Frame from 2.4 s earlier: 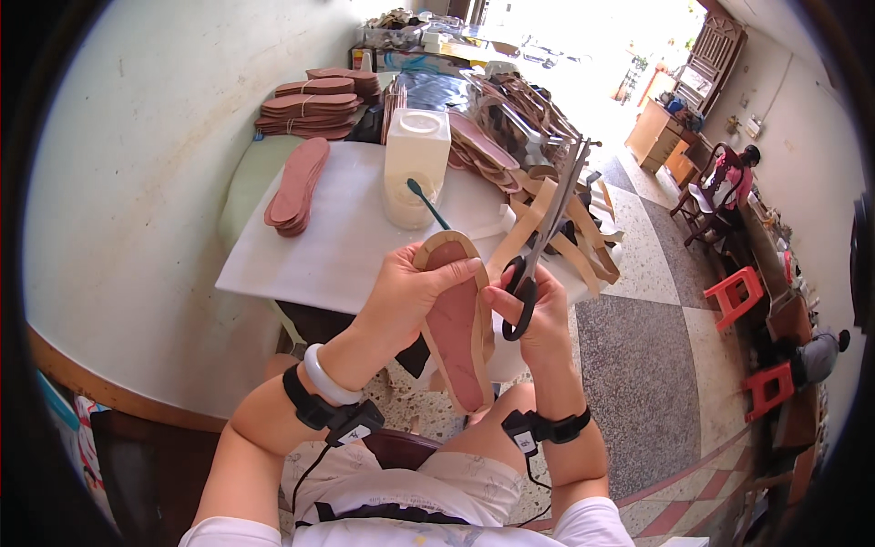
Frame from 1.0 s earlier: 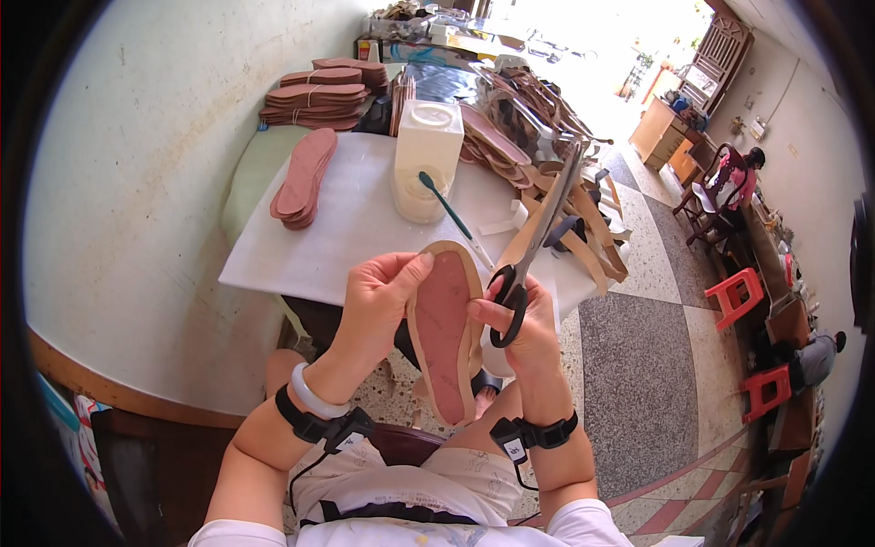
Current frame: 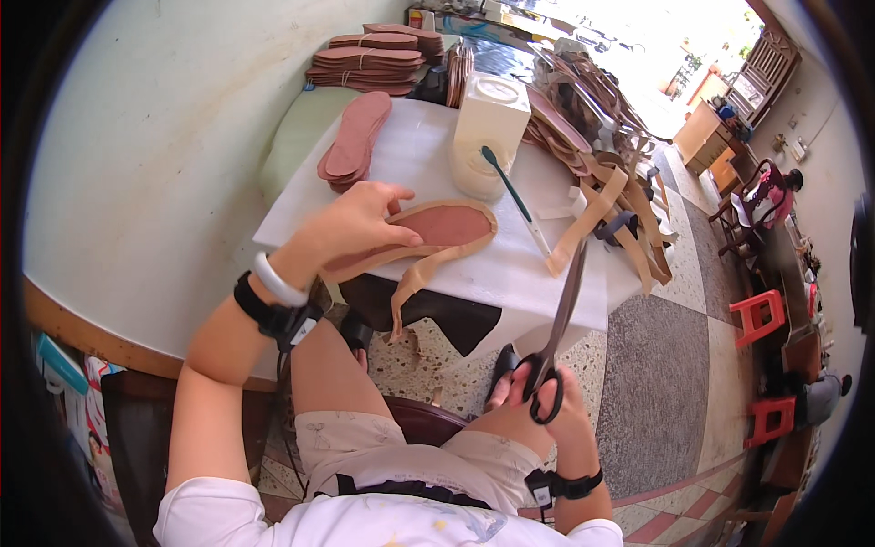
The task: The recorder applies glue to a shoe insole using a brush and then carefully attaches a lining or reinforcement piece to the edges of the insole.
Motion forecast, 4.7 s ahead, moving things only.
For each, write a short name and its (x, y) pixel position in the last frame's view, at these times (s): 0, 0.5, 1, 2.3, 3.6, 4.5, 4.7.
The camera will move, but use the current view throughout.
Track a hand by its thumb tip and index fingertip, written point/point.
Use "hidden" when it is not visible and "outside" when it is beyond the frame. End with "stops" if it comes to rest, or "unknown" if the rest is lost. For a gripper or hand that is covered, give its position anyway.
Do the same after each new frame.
pink insole with tan edging: (417, 232) (425, 230) (440, 224) (441, 233) (422, 238) (416, 244) (419, 268)
black-handled scissors: (555, 342) (489, 376) (448, 336) (454, 297) (647, 322) (615, 249) (613, 251)
tan edging strip: (407, 284) (394, 306) (396, 274) (399, 284) (383, 284) (332, 261) (332, 296)
left hand: (415, 234)/(414, 199) (440, 263)/(420, 261) (444, 221)/(428, 225) (431, 235)/(424, 243) (395, 281)/(385, 276) (359, 278)/(333, 244) (369, 306)/(346, 288)
right hand: (550, 383)/(520, 373) (504, 423)/(445, 410) (457, 377)/(393, 373) (441, 330)/(400, 323) (611, 353)/(625, 350) (619, 274)/(633, 258) (595, 279)/(600, 274)

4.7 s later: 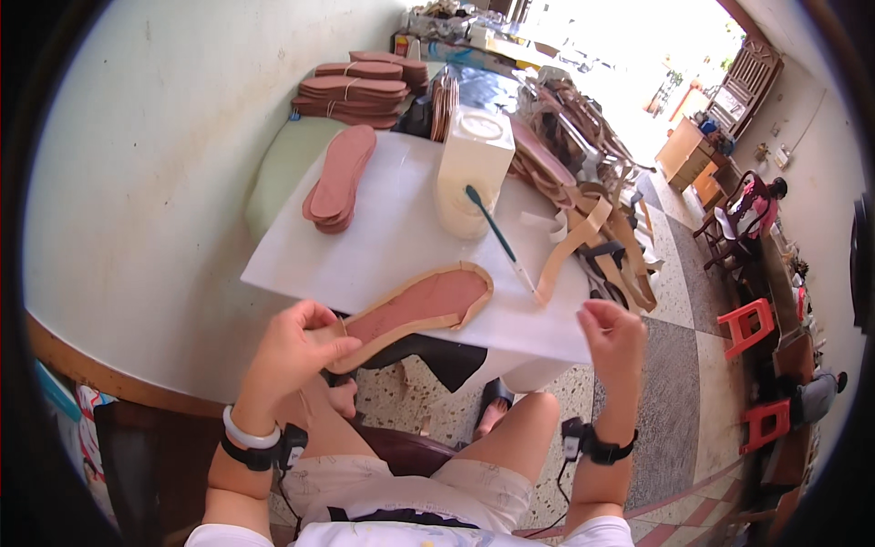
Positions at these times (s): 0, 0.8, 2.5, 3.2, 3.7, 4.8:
pink insole with tan edging: (407, 309) (414, 393) (417, 402) (420, 401) (419, 397) (425, 402)
tan edging strip: (321, 336) (394, 439) hidden hidden hidden hidden
left hand: (358, 348)/(335, 328) (416, 372)/(422, 364) (410, 393)/(417, 377) (414, 394)/(421, 375) (419, 368)/(422, 354) (430, 378)/(429, 367)
right hand: (583, 313)/(588, 308) (438, 427)/(432, 429) (450, 392)/(439, 402) (448, 398)/(442, 407) (455, 374)/(439, 382) (450, 363)/(454, 378)

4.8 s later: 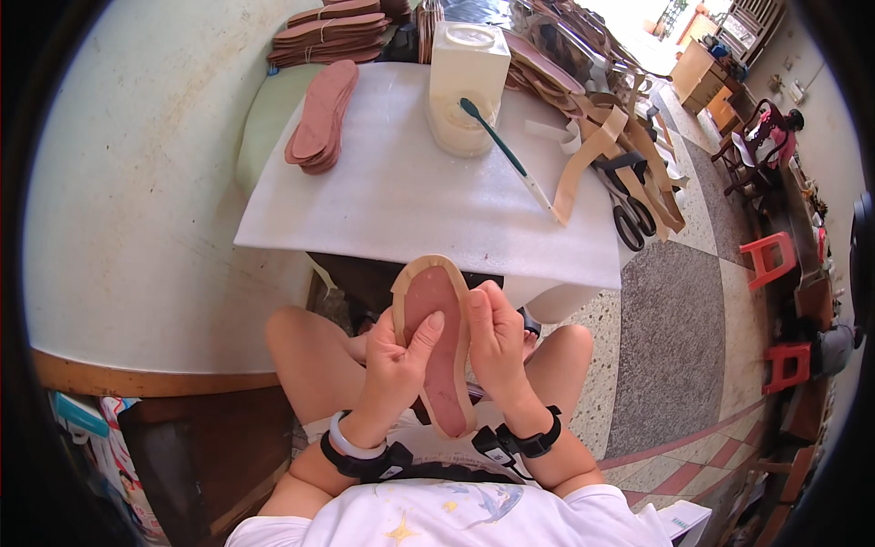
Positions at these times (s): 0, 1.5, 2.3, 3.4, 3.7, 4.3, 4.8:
pink insole with tan edging: (437, 345) (442, 343) (447, 352) (452, 383) (448, 390) (410, 352) (442, 343)
tan edging strip: hidden (392, 365) (402, 367) (401, 413) (400, 429) (370, 404) (433, 394)
left hand: (439, 317)/(438, 305) (382, 274)/(396, 272) (397, 274)/(415, 298) (435, 303)/(447, 315) (378, 306)/(414, 317) (308, 284)/(344, 305) (354, 271)/(381, 277)
right hand: (462, 298)/(468, 314) (472, 311)/(476, 332) (463, 305)/(472, 329) (475, 353)/(472, 362) (474, 397)/(476, 404) (465, 389)/(451, 380) (489, 386)/(474, 373)

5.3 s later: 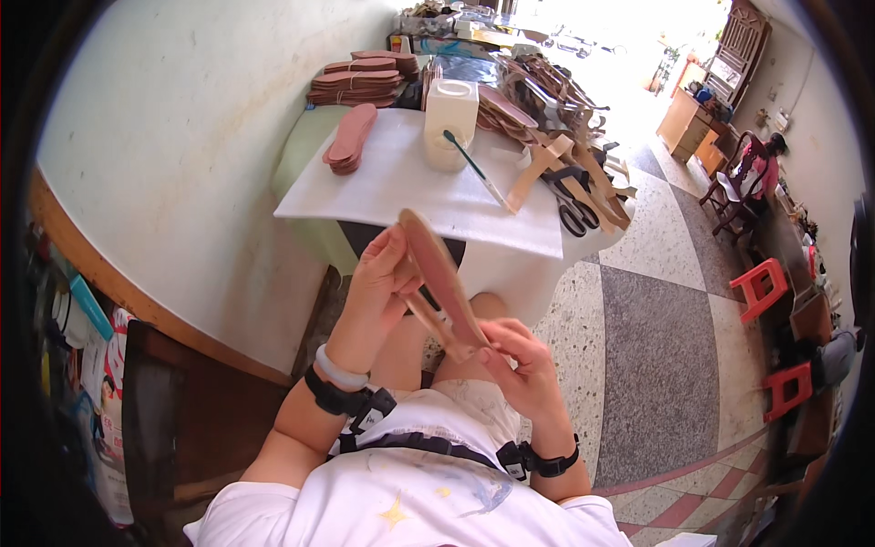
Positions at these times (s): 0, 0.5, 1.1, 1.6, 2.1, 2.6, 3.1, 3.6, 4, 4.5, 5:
pink insole with tan edging: (442, 280) (469, 284) (471, 294) (465, 208) (544, 87) (503, 112) (544, 63) (502, 105) (500, 115) (504, 113) (520, 87)
tan edging strip: (428, 320) (421, 326) (428, 308) (414, 243) (394, 236) (400, 243) stops
pink insole with tan edging: hidden hidden hidden (505, 111) (505, 111) (505, 111) (505, 111) hidden hidden hidden (514, 88)
left hand: (396, 229)/(412, 240) (398, 240)/(419, 240) (448, 272)/(439, 281) (427, 177)/(435, 185) (391, 164)/(397, 171) (397, 184)/(400, 189) stops
right hand: (482, 353)/(479, 319) (487, 352)/(521, 301) (506, 242)/(506, 224) (458, 222)/(469, 188) (536, 108)/(560, 82) (504, 124)/(520, 113) (543, 83)/(553, 78) (504, 105)/(516, 103) (491, 126)/(516, 103) (495, 116)/(521, 101) (517, 100)/(526, 90)

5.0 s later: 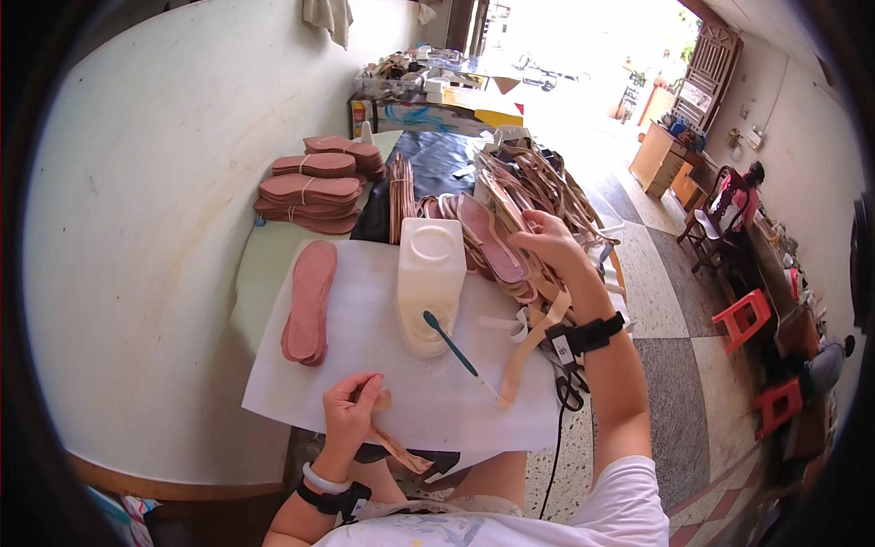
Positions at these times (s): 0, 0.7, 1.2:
pink insole with tan edging: (510, 216) (402, 363) (499, 212)
pink insole with tan edging: (503, 223) (345, 308) (487, 202)
left hand: (378, 381)/(380, 379) (354, 351)/(360, 338) (354, 367)/(386, 361)
right hand: (507, 243)/(515, 215) (472, 374)/(465, 363) (529, 227)/(522, 234)

